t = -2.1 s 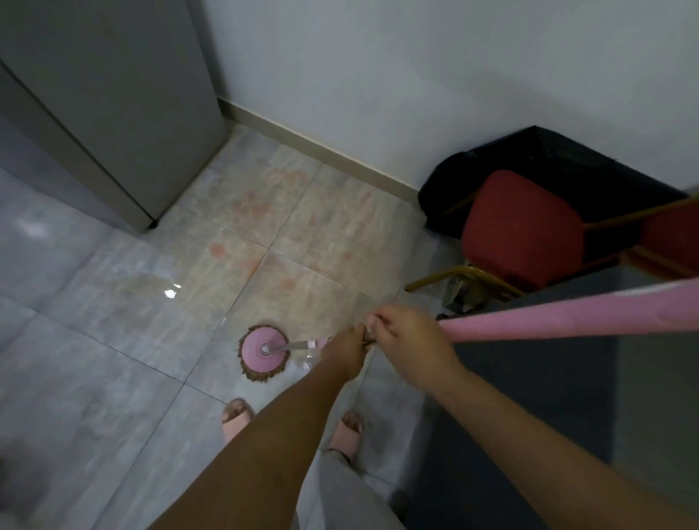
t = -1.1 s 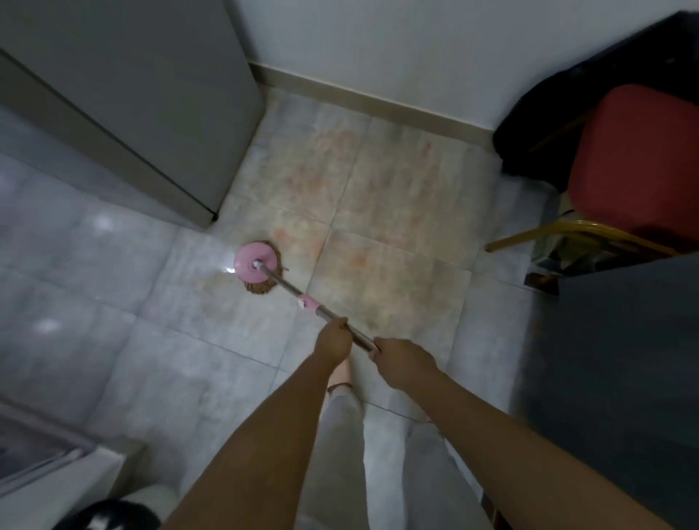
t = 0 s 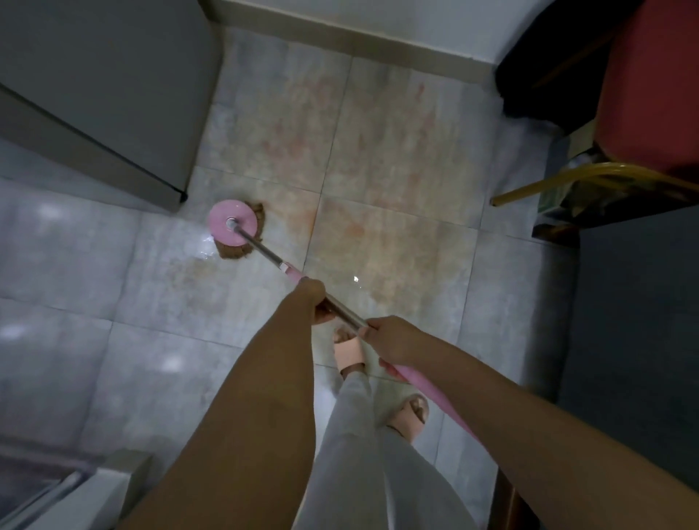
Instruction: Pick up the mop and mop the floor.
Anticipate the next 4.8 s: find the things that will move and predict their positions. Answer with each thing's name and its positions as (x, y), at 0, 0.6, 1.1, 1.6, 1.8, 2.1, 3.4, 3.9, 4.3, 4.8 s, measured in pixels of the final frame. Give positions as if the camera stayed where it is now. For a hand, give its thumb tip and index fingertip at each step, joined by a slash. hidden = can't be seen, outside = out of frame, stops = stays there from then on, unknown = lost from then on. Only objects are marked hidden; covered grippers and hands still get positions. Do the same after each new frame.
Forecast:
pink spin mop: (343, 313) (396, 363) (423, 400) (308, 266) (339, 309) (418, 413) (338, 242) (415, 394) (376, 301) (345, 174)
left hand: (322, 287)/(329, 299) (392, 334)/(382, 341) (414, 366)/(395, 367) (302, 242)/(294, 254) (329, 284)/(314, 288) (407, 375)/(400, 391) (334, 219)/(325, 220) (408, 360)/(387, 340) (370, 272)/(349, 259) (344, 156)/(334, 162)
right hand: (360, 326)/(354, 337) (428, 386)/(416, 394) (456, 439)/(458, 474) (317, 279)/(309, 263) (354, 323)/(345, 309) (443, 446)/(435, 416) (349, 251)/(345, 253) (438, 423)/(431, 402) (393, 315)/(389, 301) (357, 175)/(354, 176)

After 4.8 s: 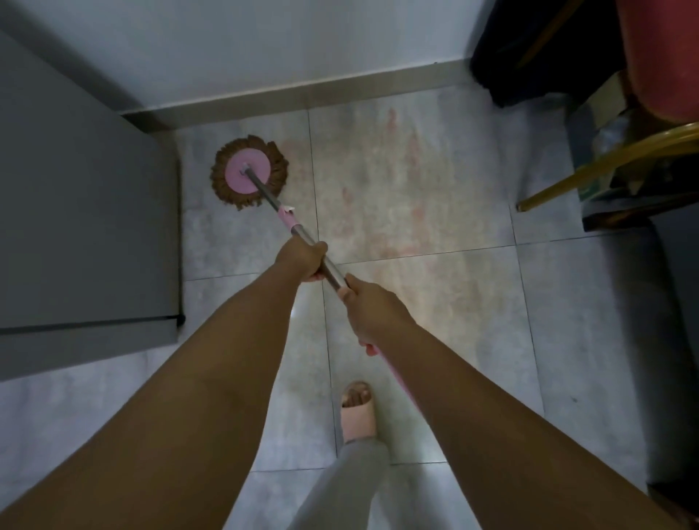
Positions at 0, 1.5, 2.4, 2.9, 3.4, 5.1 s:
pink spin mop: (331, 272) (348, 266) (455, 303) (501, 316) outside outside
left hand: (324, 246)/(316, 253) (343, 236)/(329, 236) (447, 265)/(423, 256) (494, 278)/(471, 265) outside/(537, 501) outside
right hand: (344, 283)/(342, 278) (366, 284)/(364, 272) (489, 333)/(479, 318) (533, 351)/(508, 361) outside outside

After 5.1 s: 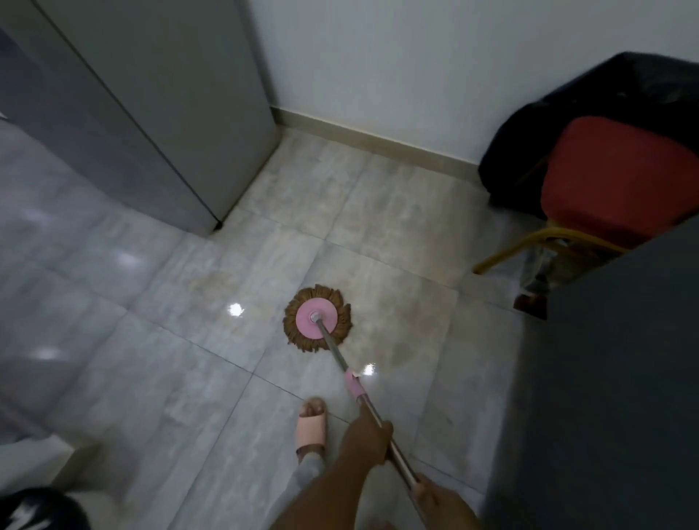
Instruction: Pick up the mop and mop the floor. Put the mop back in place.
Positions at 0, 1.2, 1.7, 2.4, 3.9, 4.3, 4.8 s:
pink spin mop: (399, 459) (400, 281) (347, 268) hidden hidden hidden hidden
left hand: (388, 421)/(366, 397) (396, 299)/(393, 292) (354, 275)/(343, 267) outside unknown
right hand: (414, 470)/(391, 469) (452, 304)/(422, 285) (404, 225)/(404, 191) unknown

